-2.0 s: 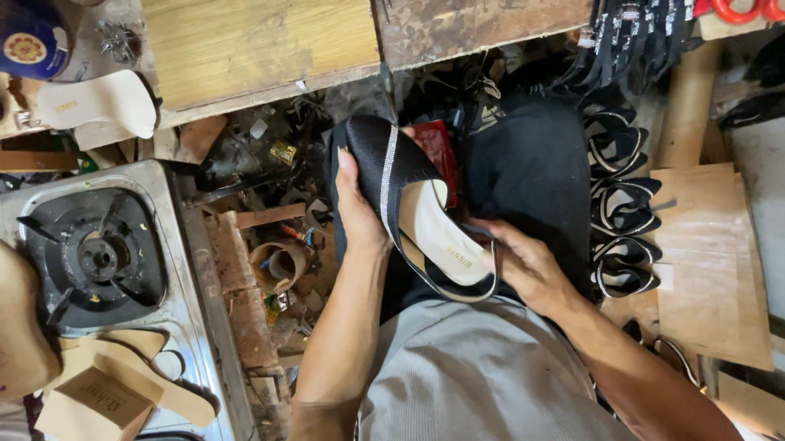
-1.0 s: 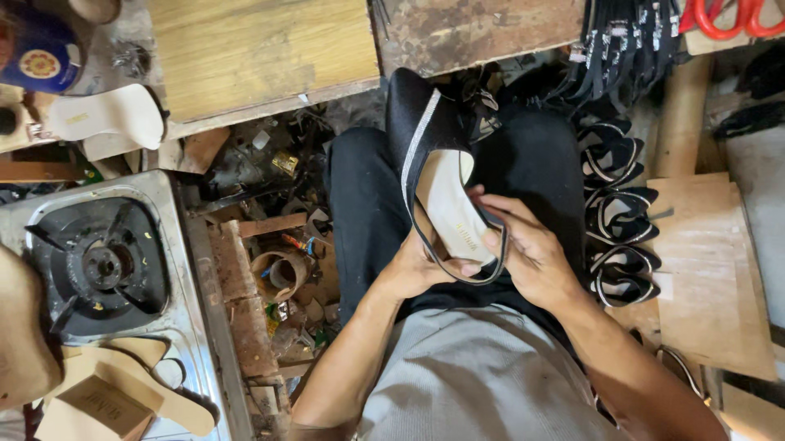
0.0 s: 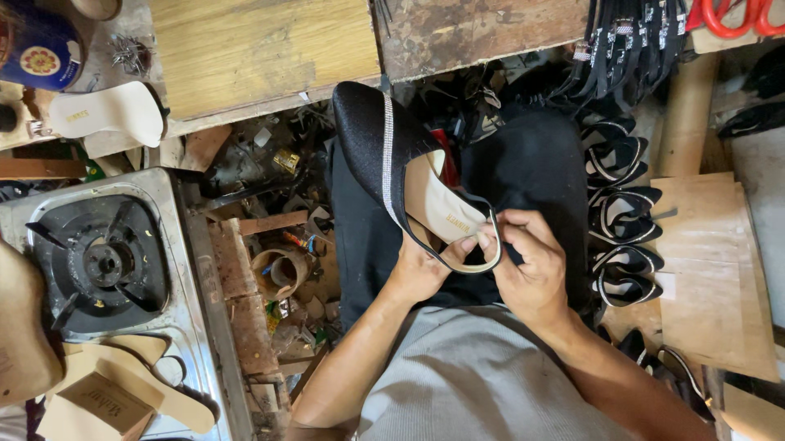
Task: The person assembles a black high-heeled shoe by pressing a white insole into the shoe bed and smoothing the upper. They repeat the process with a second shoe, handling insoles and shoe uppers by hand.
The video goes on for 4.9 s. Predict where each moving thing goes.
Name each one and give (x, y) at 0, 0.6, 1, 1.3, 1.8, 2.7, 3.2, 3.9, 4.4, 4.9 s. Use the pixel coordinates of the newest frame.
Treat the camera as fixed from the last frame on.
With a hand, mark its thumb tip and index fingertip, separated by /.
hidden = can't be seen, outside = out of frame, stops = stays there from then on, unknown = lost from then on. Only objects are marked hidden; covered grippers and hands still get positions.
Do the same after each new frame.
black high-heeled shoe with rhinestone strap and white insole: (411, 178) (409, 183) (421, 181) (418, 176) (425, 175) (446, 159) (474, 163) (489, 173) (501, 174) (511, 177)
left hand: (471, 240)/(460, 208) (473, 238)/(463, 214) (476, 242)/(469, 219) (470, 236)/(458, 212) (474, 242)/(457, 210) (447, 215)/(451, 190) (458, 215)/(462, 184) (453, 208)/(463, 198) (472, 221)/(477, 198) (489, 225)/(489, 216)
right hand: (481, 237)/(485, 222) (485, 235)/(486, 218) (487, 224)/(495, 220) (485, 227)/(499, 224) (486, 233)/(506, 219) (487, 221)/(487, 214) (483, 203)/(486, 209) (474, 233)/(473, 216) (517, 208)/(512, 190) (505, 194)/(498, 192)

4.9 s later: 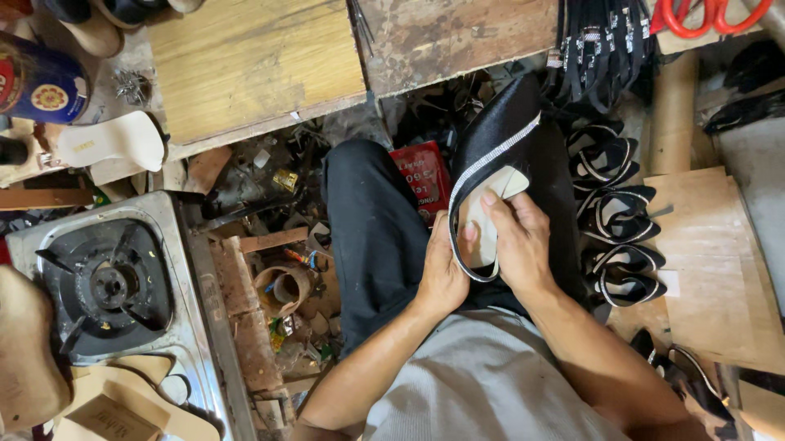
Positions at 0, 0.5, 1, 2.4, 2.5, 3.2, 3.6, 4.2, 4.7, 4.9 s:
black high-heeled shoe with rhinestone strap and white insole: (493, 178) (496, 175) (498, 179) (441, 222) (427, 219) (407, 203) (433, 208) (433, 208) (417, 202) (412, 202)
left hand: (474, 225)/(474, 216) (477, 228)/(480, 217) (480, 230)/(482, 218) (387, 191)/(440, 166) (357, 185)/(419, 156) (327, 183)/(400, 132) (351, 179)/(415, 142) (347, 177)/(409, 139) (332, 173)/(402, 139) (325, 174)/(394, 139)
right hand: (489, 194)/(483, 193) (505, 177)/(496, 178) (514, 171)/(506, 176) (457, 252)/(474, 196) (481, 237)/(493, 191) (443, 240)/(452, 210) (446, 243)/(468, 213) (451, 255)/(465, 223) (451, 257)/(471, 220) (460, 242)/(466, 224)

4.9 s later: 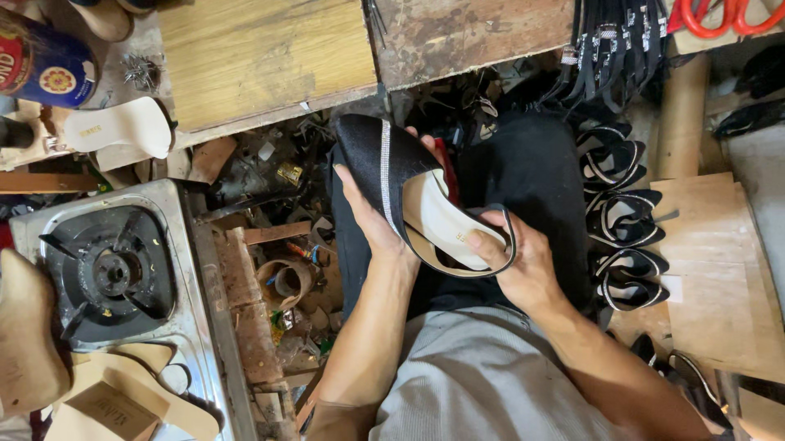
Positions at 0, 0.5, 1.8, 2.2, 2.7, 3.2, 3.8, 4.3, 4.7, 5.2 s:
black high-heeled shoe with rhinestone strap and white insole: (421, 197) (418, 199) (481, 247) (481, 258) (475, 259) (473, 257) (475, 262) (456, 256) (455, 260) (439, 234)
left hand: (334, 166)/(405, 133) (328, 179)/(379, 144) (469, 210)/(469, 167) (468, 194)/(475, 185) (463, 198)/(469, 184) (459, 209)/(461, 181) (465, 253)/(445, 189) (408, 175)/(439, 181) (406, 174)/(441, 184) (342, 170)/(375, 168)
right hand: (468, 239)/(474, 221) (491, 221)/(478, 212) (511, 184)/(489, 162) (497, 196)/(490, 180) (496, 187)/(482, 176) (496, 197)/(488, 173) (492, 201)/(485, 186) (476, 221)/(476, 208) (464, 225)/(469, 219) (494, 257)/(477, 231)

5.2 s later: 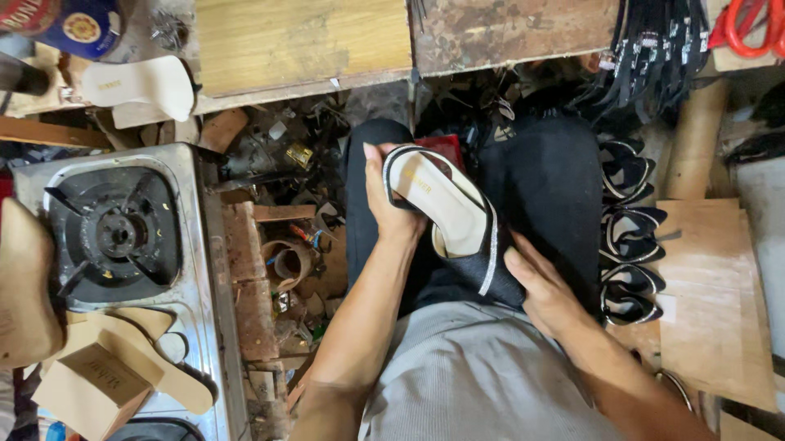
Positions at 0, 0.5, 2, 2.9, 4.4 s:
black high-heeled shoe with rhinestone strap and white insole: (459, 227) (523, 203) (484, 242) (468, 204) (478, 221)
left hand: (367, 152)/(400, 154) (470, 241)/(505, 227) (449, 180)/(499, 186) (422, 143)/(488, 146) (433, 168)/(477, 147)
right hand: (513, 255)/(496, 228) (600, 156)/(603, 135) (496, 229)/(495, 232) (482, 244)/(486, 204) (482, 249)/(524, 184)

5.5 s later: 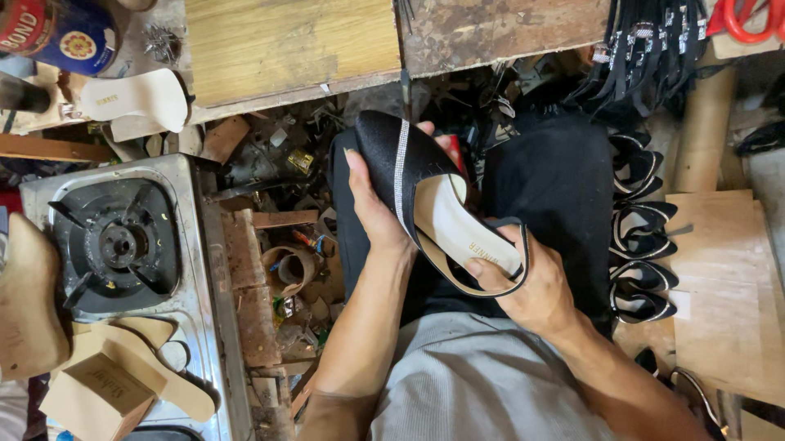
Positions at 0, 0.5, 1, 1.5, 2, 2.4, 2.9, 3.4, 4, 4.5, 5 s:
black high-heeled shoe with rhinestone strap and white insole: (438, 200) (452, 209) (444, 193) (438, 190) (458, 198) (473, 185) (505, 176) (510, 167) (510, 65) (500, 152) (498, 163)
left hand: (343, 153)/(424, 126) (377, 153)/(452, 135) (367, 134)/(432, 123) (350, 147)/(414, 117) (365, 139)/(448, 115) (391, 91)/(449, 70) (449, 67)/(509, 55) (471, 49)/(529, 48) outside (436, 37)/(495, 31) (438, 48)/(491, 49)
right hand: (470, 265)/(488, 229) (487, 250)/(489, 252) (503, 244)/(487, 231) (521, 234)/(503, 215) (511, 249)/(493, 231) (515, 236)/(500, 224) (532, 185)/(522, 171) (514, 165)/(504, 159) (515, 73)/(528, 51) (569, 171)/(540, 167) (572, 194)/(552, 189)

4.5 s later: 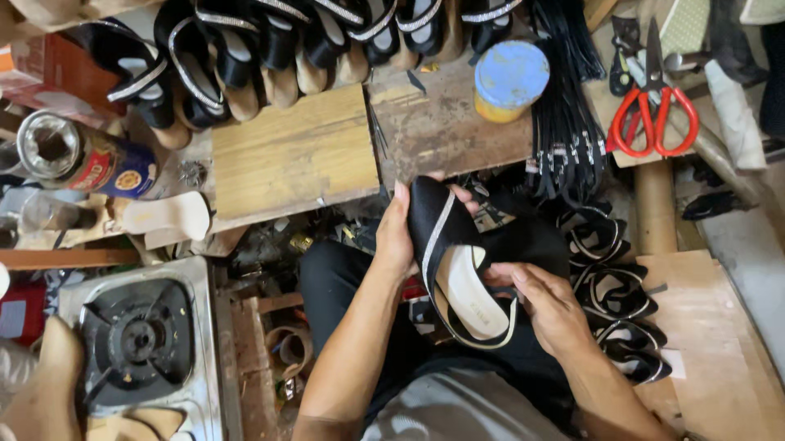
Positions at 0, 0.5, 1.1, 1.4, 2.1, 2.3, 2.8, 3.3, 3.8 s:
black high-heeled shoe with rhinestone strap and white insole: (456, 260) (455, 269) (455, 258) (465, 233) (398, 208) (414, 212) (541, 264) (435, 222) (258, 188)
left hand: (395, 183)/(440, 174) (398, 189)/(440, 184) (384, 193)/(410, 178) (366, 227)/(380, 251) (420, 291)/(411, 244) (423, 300)/(416, 252) (497, 341)/(516, 288) (440, 292)/(440, 260) (294, 250)/(283, 220)
right hand: (515, 272)/(494, 266) (522, 289)/(507, 283) (502, 321)/(487, 297) (501, 297)/(483, 279) (443, 274)/(436, 254) (436, 290)/(434, 263) (512, 334)/(524, 305) (494, 313)/(487, 287) (447, 301)/(459, 303)

